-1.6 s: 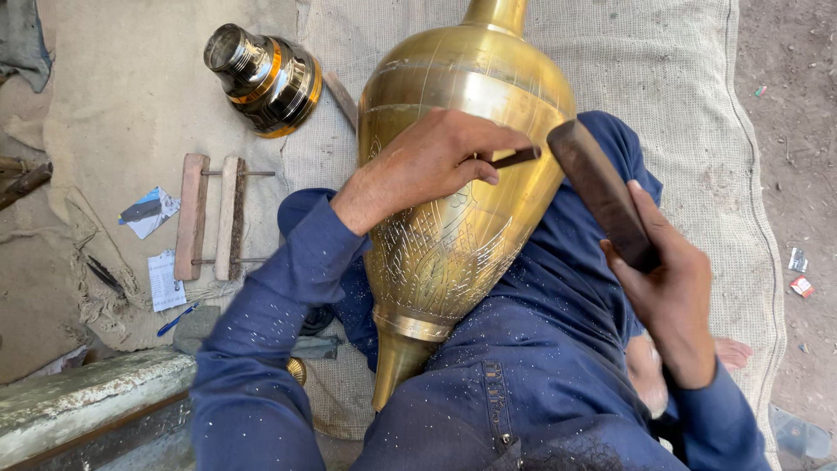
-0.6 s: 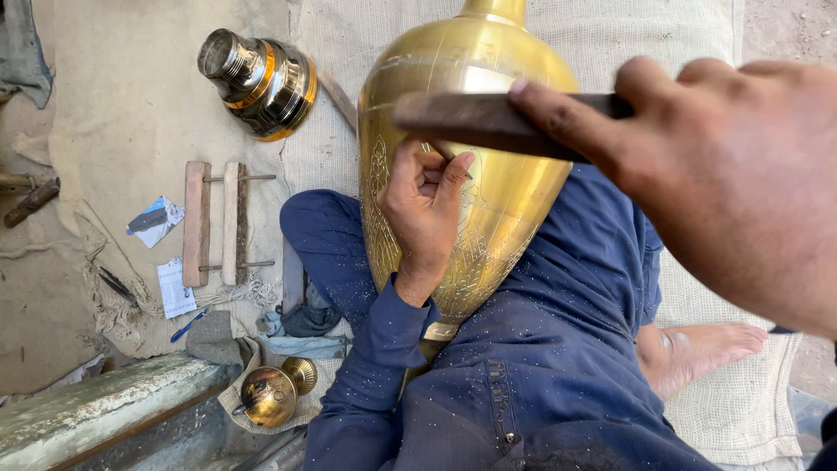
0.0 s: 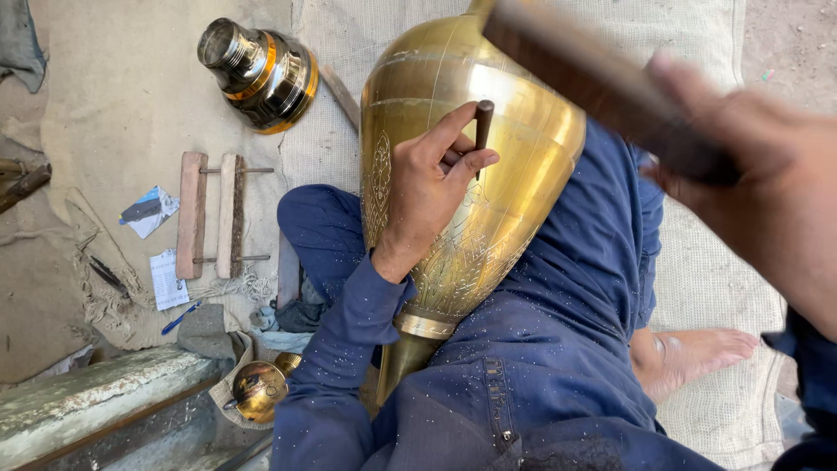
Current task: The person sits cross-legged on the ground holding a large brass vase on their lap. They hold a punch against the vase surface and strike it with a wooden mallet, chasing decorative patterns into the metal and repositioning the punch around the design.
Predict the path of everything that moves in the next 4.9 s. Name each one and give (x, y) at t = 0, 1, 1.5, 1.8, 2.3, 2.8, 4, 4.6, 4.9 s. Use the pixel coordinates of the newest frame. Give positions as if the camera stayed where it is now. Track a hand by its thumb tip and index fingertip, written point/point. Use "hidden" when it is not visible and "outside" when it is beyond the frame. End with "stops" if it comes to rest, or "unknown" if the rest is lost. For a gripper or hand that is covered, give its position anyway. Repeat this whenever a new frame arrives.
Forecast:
small metal punch: (483, 131) (514, 149) (492, 131) (455, 130) (421, 153) (443, 144) (507, 163) (486, 137) (458, 133)
dark wooden mallet stick: (641, 107) (641, 177) (699, 115) (609, 126) (498, 100) (578, 97) (620, 189) (649, 125) (614, 113)
left hand: (497, 157)/(483, 104) (503, 171)/(535, 126) (487, 161)/(502, 107) (468, 147)/(448, 95) (445, 150)/(411, 134) (466, 150)/(435, 119) (487, 176)/(526, 143) (482, 165)/(495, 112) (470, 160)/(461, 106)
right hand: (654, 187)/(641, 96) (616, 222)/(662, 177) (623, 180)/(669, 127) (612, 167)/(605, 77) (563, 139)/(489, 66) (582, 109)/(528, 39) (602, 227)/(638, 185) (599, 192)/(634, 122) (609, 171)/(619, 67)

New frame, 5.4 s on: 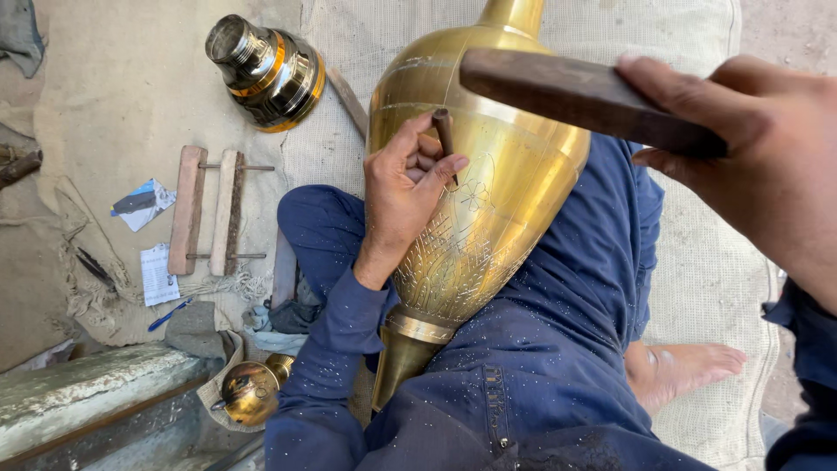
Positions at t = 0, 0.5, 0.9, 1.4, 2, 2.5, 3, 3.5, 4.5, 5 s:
small metal punch: (446, 141) (498, 166) (488, 156) (452, 151) (431, 178) (453, 164) (466, 158) (434, 179) (380, 199) (365, 196)
dark wooden mallet stick: (634, 107) (628, 165) (630, 149) (602, 113) (561, 133) (601, 123) (612, 131) (526, 125) (631, 138) (648, 233)
left hand: (468, 162)/(452, 113) (489, 186)/(516, 141) (486, 179)/(499, 130) (467, 173)/(451, 128) (449, 179)/(424, 159) (468, 182)/(455, 138) (475, 183)/(466, 135) (457, 187)/(438, 169) (398, 194)/(386, 194) (382, 189)/(370, 185)
right hand: (635, 165)/(624, 63) (610, 213)/(651, 153) (609, 204)/(639, 148) (611, 156)/(592, 74) (562, 146)/(484, 80) (605, 159)/(574, 70) (620, 180)/(612, 85) (578, 174)/(519, 101) (640, 199)/(673, 109) (626, 236)/(648, 246)

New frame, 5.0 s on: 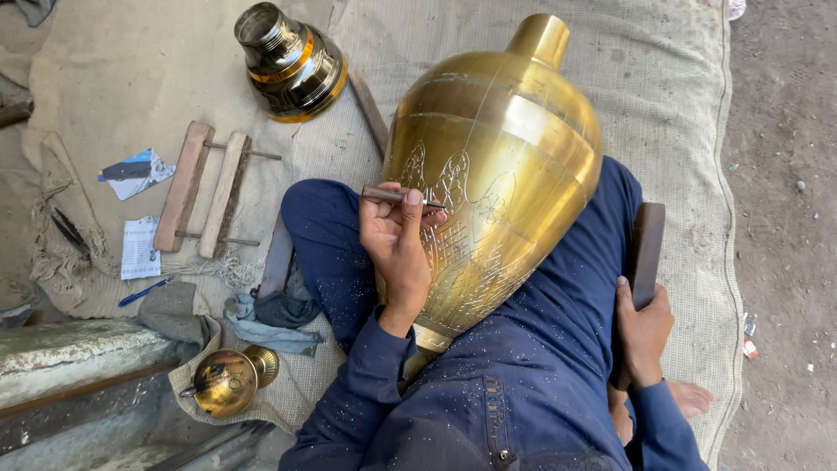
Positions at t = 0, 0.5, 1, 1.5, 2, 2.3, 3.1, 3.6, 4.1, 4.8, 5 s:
small metal punch: (396, 198) (379, 197) (374, 194) (380, 198) (403, 198) (462, 184) (521, 182) (530, 205) (528, 230) (523, 204) (520, 189)
dark wooden mallet stick: (642, 272) (680, 285) (692, 300) (658, 271) (657, 270) (694, 271) (645, 213) (630, 251) (677, 309) (693, 262) (700, 216)
left hand: (415, 193)/(402, 187) (392, 192)/(382, 185) (386, 190)/(375, 181) (392, 195)/(382, 184) (420, 195)/(405, 182) (479, 200)/(468, 166) (512, 208)/(533, 156) (516, 227)/(555, 190) (510, 239)/(549, 224) (506, 211)/(546, 191) (509, 208)/(540, 171)
right hand: (622, 272)/(640, 284) (649, 295)/(662, 308) (656, 317)/(665, 324) (635, 279)/(644, 294) (630, 281)/(640, 291) (618, 277)/(657, 241) (630, 252)/(663, 194) (613, 296)/(649, 258) (600, 312)/(642, 284) (613, 288)/(653, 262) (617, 265)/(647, 229)

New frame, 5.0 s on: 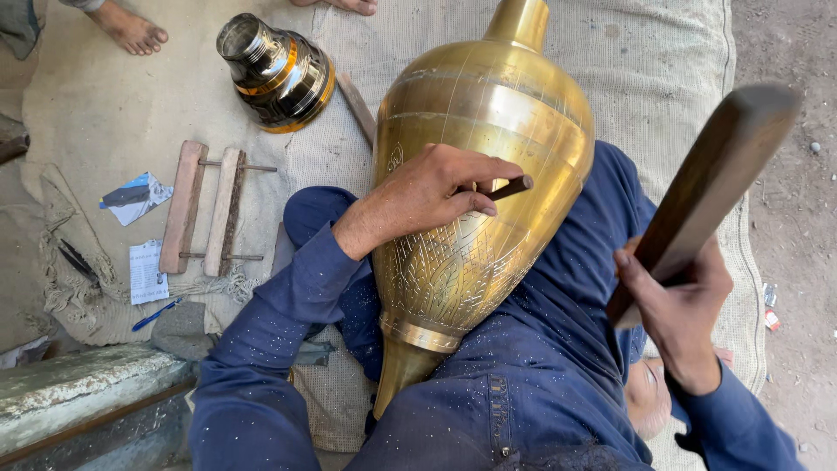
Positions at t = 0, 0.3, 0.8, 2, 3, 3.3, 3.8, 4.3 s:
small metal punch: (506, 190) (481, 177) (441, 185) (448, 189) (509, 191) (517, 198) (491, 166) (478, 182)
dark wooden mallet stick: (696, 203) (629, 198) (551, 133) (576, 156) (616, 234) (655, 238) (616, 262) (628, 191)
left hand: (497, 210)/(525, 171) (483, 197)/(487, 148) (460, 195)/(433, 160) (463, 192)/(434, 156) (502, 213)/(520, 169) (507, 219)/(535, 177) (495, 192)/(501, 152) (488, 203)/(487, 160)
right hand: (614, 258)/(642, 219) (625, 233)/(644, 144) (592, 185)/(535, 107) (602, 176)/(545, 102) (618, 283)/(655, 200) (625, 290)/(668, 235) (603, 307)/(644, 250) (633, 233)/(643, 145)

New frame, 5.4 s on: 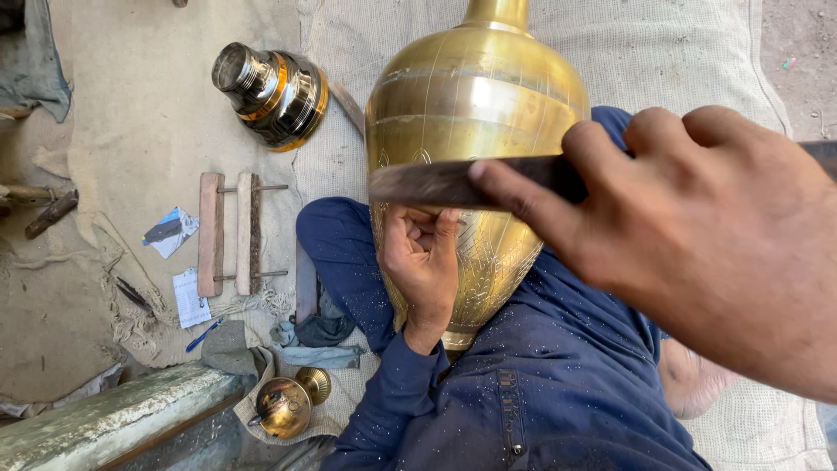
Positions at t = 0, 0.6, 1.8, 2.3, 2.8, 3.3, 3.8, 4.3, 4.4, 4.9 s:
small metal punch: (435, 212) hidden (509, 189) (520, 198) (519, 200) (495, 183) (460, 179) (445, 188) (444, 194) (451, 186)
dark wooden mallet stick: (575, 179) (493, 200) (642, 229) (633, 244) (689, 223) (637, 210) (618, 158) (526, 144) (568, 171) (617, 177)
left hand: (453, 215)/(437, 221) (451, 208)/(432, 200) (507, 214)/(523, 169) (509, 222)/(538, 185) (507, 219)/(537, 183) (493, 206)/(497, 160) (475, 197)/(461, 152) (467, 200)/(440, 171) (466, 197)/(446, 189) (463, 201)/(452, 156)
right hand: (577, 204)/(489, 162) (578, 204)/(464, 168) (663, 285)/(685, 190) (618, 296)/(661, 231) (620, 263)/(663, 224) (635, 252)/(651, 167) (610, 218)/(629, 115) (586, 198)/(529, 126) (597, 197)/(526, 148) (620, 214)/(608, 129)

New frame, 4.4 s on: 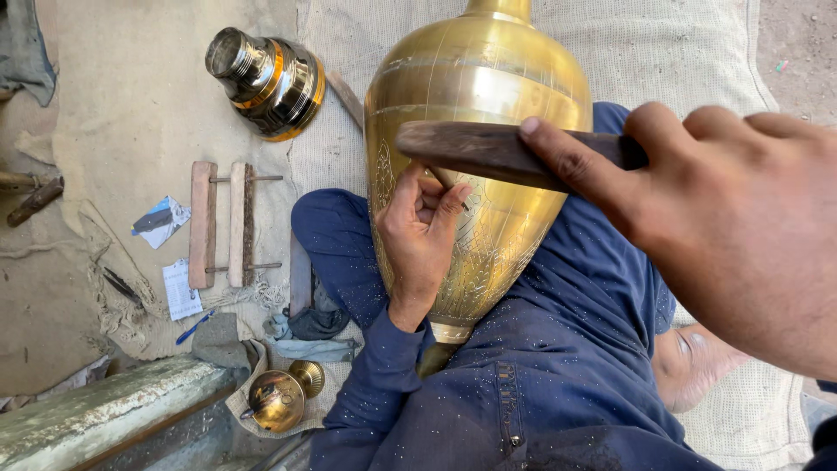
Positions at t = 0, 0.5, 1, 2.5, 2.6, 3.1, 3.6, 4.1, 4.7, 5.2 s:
small metal punch: (446, 182) (453, 174) (481, 177) (445, 197) (442, 193) (446, 189) (466, 178) (496, 188) (510, 204) (507, 205)
dark wooden mallet stick: (575, 157) (620, 168) (639, 156) (546, 158) (550, 158) (610, 134) (618, 164) (631, 210) (615, 242) (684, 230)
left hand: (468, 186)/(447, 177) (464, 190)/(455, 143) (481, 200)/(492, 150) (461, 201)/(441, 184) (460, 200)/(436, 165) (464, 199)/(439, 161) (478, 196)/(464, 151) (496, 210)/(508, 164) (500, 226)/(531, 187) (496, 226)/(527, 186)
right hand: (604, 184)/(533, 132) (621, 205)/(613, 118) (625, 217)/(637, 131) (585, 204)/(534, 130) (591, 205)/(543, 122) (622, 185)/(589, 101) (636, 209)/(611, 122) (633, 268)/(654, 196) (617, 289)/(651, 220) (614, 281)/(656, 228)

